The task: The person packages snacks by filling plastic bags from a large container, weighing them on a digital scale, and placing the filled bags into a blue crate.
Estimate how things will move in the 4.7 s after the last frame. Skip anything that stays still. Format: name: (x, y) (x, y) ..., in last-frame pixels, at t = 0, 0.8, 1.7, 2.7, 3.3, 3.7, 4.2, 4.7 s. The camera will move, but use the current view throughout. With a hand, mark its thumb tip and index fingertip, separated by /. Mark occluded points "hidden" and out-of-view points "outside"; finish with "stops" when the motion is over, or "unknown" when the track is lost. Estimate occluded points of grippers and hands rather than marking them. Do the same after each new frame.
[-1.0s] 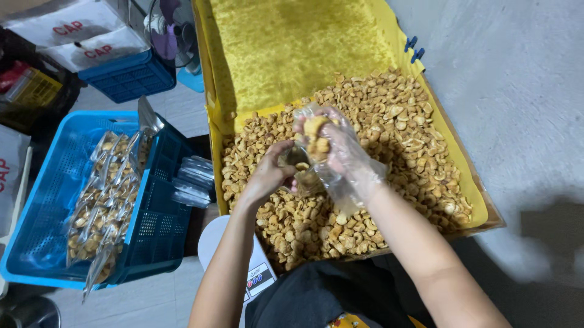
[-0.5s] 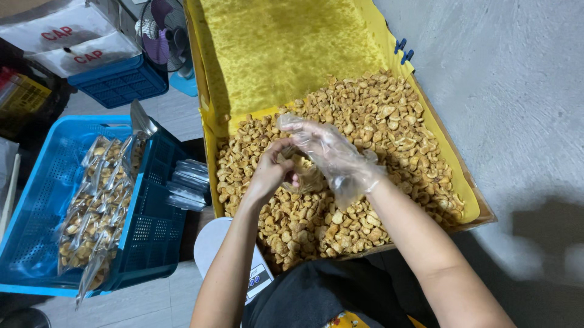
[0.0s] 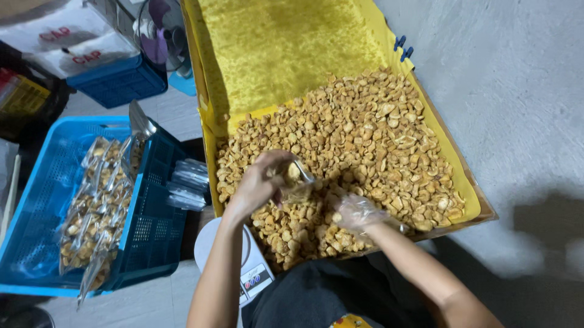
clear and silver snack pouch: (294, 182) (299, 183) (281, 189) (277, 196) (195, 246) (179, 251) (175, 251) (198, 227)
left hand: (278, 184)/(295, 161) (283, 183)/(292, 159) (267, 191)/(276, 168) (263, 195)/(271, 172) (171, 258)/(168, 232) (155, 263)/(149, 243) (155, 263)/(146, 243) (197, 244)/(190, 237)
right hand: (336, 217)/(332, 203) (309, 160)/(300, 141) (332, 208)/(338, 213) (327, 177)/(318, 165) (257, 215)/(252, 208) (258, 213)/(253, 208) (237, 215)/(233, 211) (259, 227)/(257, 224)

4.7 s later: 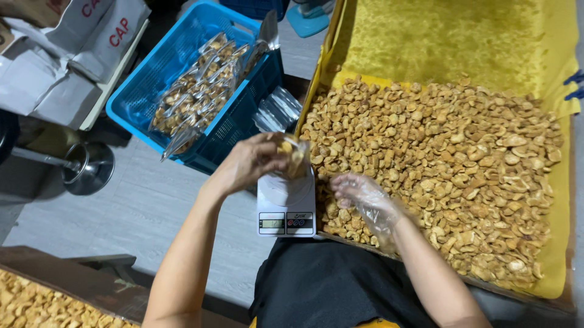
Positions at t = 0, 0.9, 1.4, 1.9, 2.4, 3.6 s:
clear and silver snack pouch: (292, 158) (388, 119) (371, 210) (359, 211) (353, 207) (190, 90)
left hand: (285, 172)/(280, 163) (395, 100)/(382, 84) (378, 167)/(367, 167) (365, 158)/(369, 144) (347, 169)/(344, 160) (180, 103)/(180, 81)
right hand: (337, 188)/(332, 183) (400, 171)/(381, 155) (388, 174)/(384, 163) (382, 163)/(378, 159) (376, 159)/(371, 151) (202, 80)/(189, 75)

